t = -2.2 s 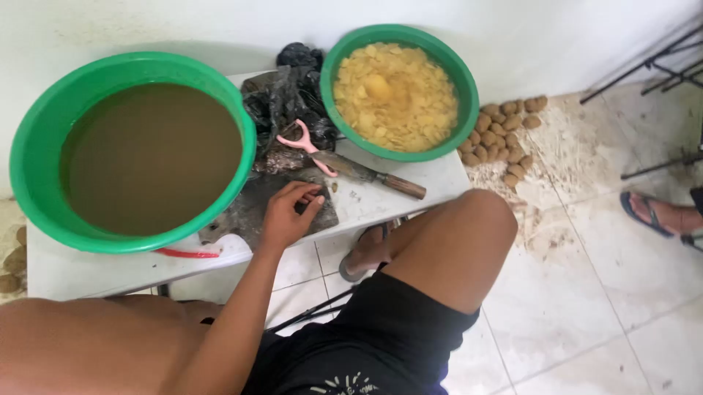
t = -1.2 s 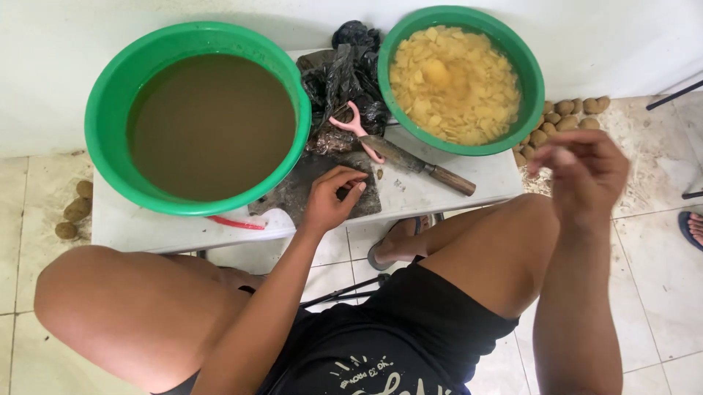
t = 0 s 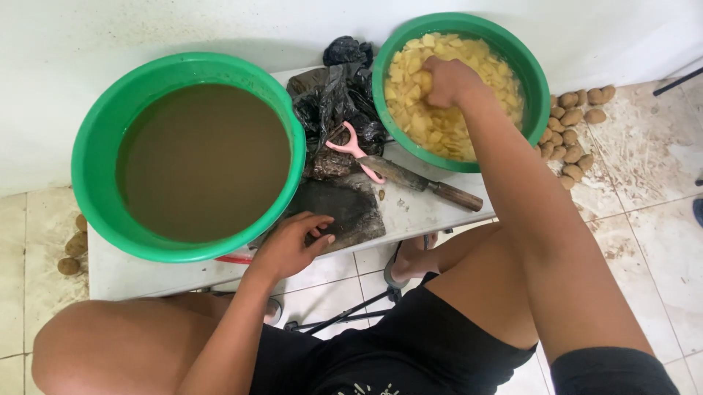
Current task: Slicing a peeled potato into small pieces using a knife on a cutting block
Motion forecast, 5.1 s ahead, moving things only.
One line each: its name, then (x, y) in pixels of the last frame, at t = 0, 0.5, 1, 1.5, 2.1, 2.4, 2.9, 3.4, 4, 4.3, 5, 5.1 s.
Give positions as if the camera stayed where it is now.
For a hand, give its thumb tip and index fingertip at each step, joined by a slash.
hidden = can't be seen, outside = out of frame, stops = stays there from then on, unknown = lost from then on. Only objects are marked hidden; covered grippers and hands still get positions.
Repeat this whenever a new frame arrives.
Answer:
peeled yellow potato: (426, 81) (463, 43) (468, 62) (460, 68) (440, 39) (473, 37) (482, 49) (452, 82) (333, 206) (330, 213) stops
left hand: (331, 238)/(333, 222) (331, 238)/(332, 222) (333, 237)/(333, 222) (334, 236)/(335, 220) (335, 236)/(336, 220) (334, 236)/(336, 221) (335, 234)/(337, 220) (336, 233)/(337, 219) (336, 216)/(322, 191) (328, 234)/(321, 208) (330, 238)/(324, 204) (334, 237)/(328, 204)
right hand: (429, 98)/(424, 63) (456, 65)/(471, 28) (456, 70)/(468, 37) (451, 78)/(458, 48) (452, 55)/(448, 41) (478, 54)/(492, 43) (506, 39)/(488, 43) (439, 86)/(454, 62) (339, 213)/(315, 188) (390, 197)/(381, 167) (435, 210)/(443, 194) (435, 218)/(446, 202)

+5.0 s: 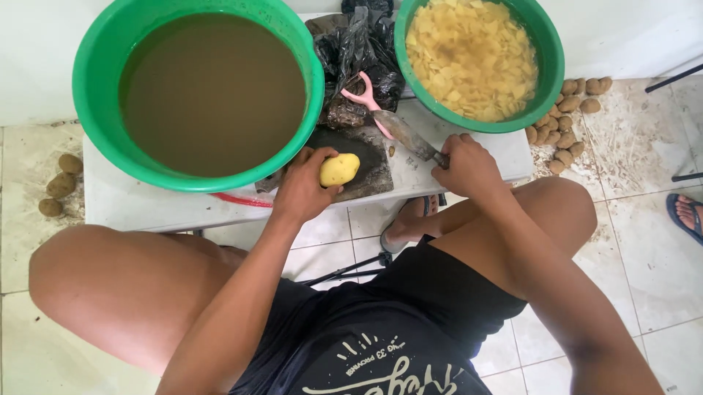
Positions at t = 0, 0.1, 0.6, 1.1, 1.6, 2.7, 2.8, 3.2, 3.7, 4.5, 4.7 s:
peeled yellow potato: (339, 169) (342, 169) (341, 166) (345, 159) (349, 159) (347, 153) (347, 151) (349, 163) (350, 162) (355, 167) (356, 165)
knife with wooden handle: (428, 151) (433, 155) (385, 184) (366, 185) (363, 187) (360, 180) (360, 179) (364, 185) (357, 184) (362, 189) (362, 188)
left hand: (339, 190)/(335, 156) (342, 189)/(339, 156) (341, 182)/(338, 149) (343, 175)/(340, 152) (344, 174)/(342, 153) (341, 167)/(335, 147) (341, 165)/(334, 143) (341, 169)/(334, 154) (339, 167)/(329, 160) (348, 187)/(334, 158) (351, 186)/(337, 150)
right hand: (442, 170)/(451, 156) (444, 177)/(455, 161) (384, 215)/(391, 196) (371, 211)/(376, 189) (365, 217)/(372, 193) (359, 208)/(370, 186) (358, 207)/(369, 184) (363, 209)/(372, 188) stops

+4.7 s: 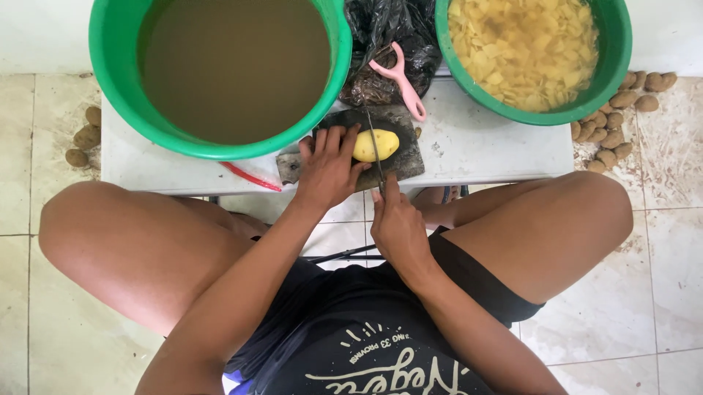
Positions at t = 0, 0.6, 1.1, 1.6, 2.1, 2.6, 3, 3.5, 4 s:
peeled yellow potato: (376, 145) (378, 143) (365, 152) (375, 147) (376, 140) (370, 144) (365, 139) stops
knife with wooden handle: (380, 170) (386, 166) (375, 172) (380, 177) (379, 171) (380, 174) (401, 162) (384, 174) (377, 176)
left hand: (368, 167)/(358, 127) (371, 162)/(362, 130) (364, 169)/(355, 136) (359, 150)/(386, 119) (362, 152)/(380, 121) (366, 163)/(358, 120) (361, 163)/(354, 126) (361, 163)/(353, 128) (360, 154)/(348, 122)
right hand: (374, 195)/(388, 177) (383, 189)/(397, 173) (374, 200)/(385, 185) (378, 195)/(391, 178) (376, 198)/(390, 179) (379, 195)/(388, 179) (403, 190)/(405, 173) (382, 203)/(392, 185) (374, 200)/(387, 185)

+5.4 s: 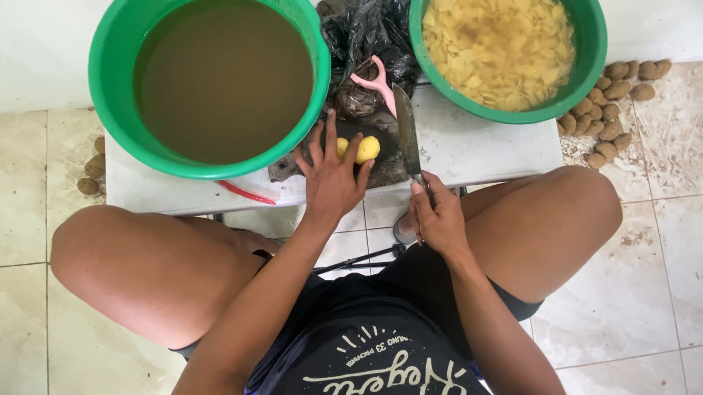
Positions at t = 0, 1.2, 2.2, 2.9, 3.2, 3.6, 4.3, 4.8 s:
knife with wooden handle: (412, 162) (401, 171) (397, 179) (385, 183) stops
left hand: (372, 162)/(360, 139) (343, 157)/(342, 132) (372, 164)/(368, 145) (343, 159)/(367, 126) (346, 147)/(375, 122) (348, 144)/(377, 126) (348, 148)/(375, 130) (348, 154)/(371, 135)
right hand: (419, 187)/(409, 178) (404, 195)/(404, 183) (400, 199)/(403, 186) (385, 208)/(392, 190) (382, 208)/(390, 189) (379, 208)/(388, 190) (379, 211)/(392, 194) (380, 210)/(391, 196)

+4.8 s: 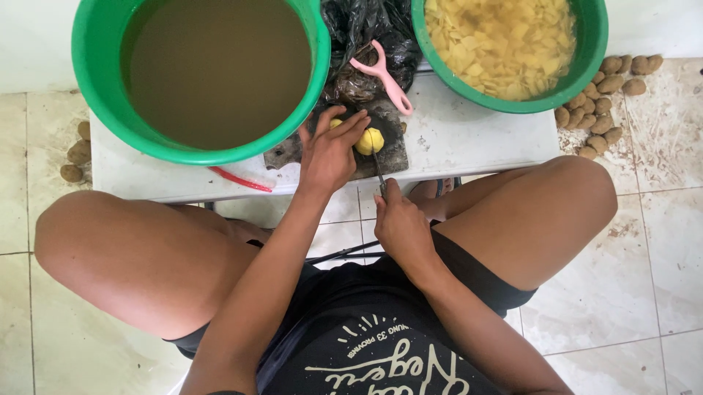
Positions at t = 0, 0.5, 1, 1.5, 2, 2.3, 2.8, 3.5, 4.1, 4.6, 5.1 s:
knife with wooden handle: (379, 173) (379, 174) (416, 156) (421, 156) (394, 168) (397, 167) (388, 170) (384, 168) stops
left hand: (345, 140)/(369, 120) (360, 155)/(357, 142) (390, 145)/(370, 124) (374, 145)/(381, 125) (368, 149)/(368, 122) (368, 148)/(362, 126) (366, 147)/(364, 128) (364, 146)/(366, 127) (361, 142)/(366, 134) (349, 131)/(380, 107) (350, 131)/(381, 112)
right hand: (378, 198)/(389, 184) (376, 198)/(386, 181) (413, 182)/(421, 167) (419, 181)/(425, 168) (394, 190)/(401, 178) (397, 190)/(404, 176) (386, 191)/(396, 175) (379, 193)/(393, 177) stops

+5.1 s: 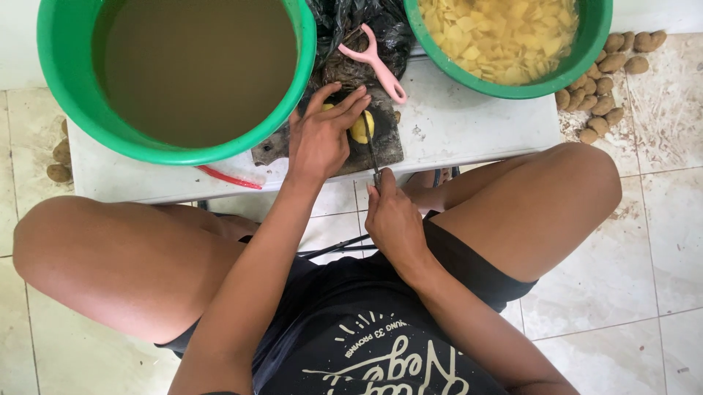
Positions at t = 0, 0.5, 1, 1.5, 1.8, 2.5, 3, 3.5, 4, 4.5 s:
knife with wooden handle: (375, 165) (373, 166) (373, 165) (375, 167) (375, 163) (378, 167) (381, 171) (389, 189) (406, 174) (410, 170)
left hand: (340, 122)/(372, 101) (341, 125)/(370, 106) (355, 143)/(364, 97) (338, 135)/(335, 101) (338, 117)/(342, 92) (351, 122)/(355, 95) (376, 131)/(377, 113) (379, 123)/(374, 109) (334, 133)/(326, 99) (374, 144)/(379, 114)
right hand: (370, 189)/(384, 172) (369, 190)/(384, 176) (370, 189)/(382, 179) (373, 186)/(383, 175) (378, 185)/(384, 175) (381, 187)/(384, 178) (377, 192)/(386, 177) (387, 215)/(396, 196) (406, 201)/(410, 185) (408, 196)/(412, 182)

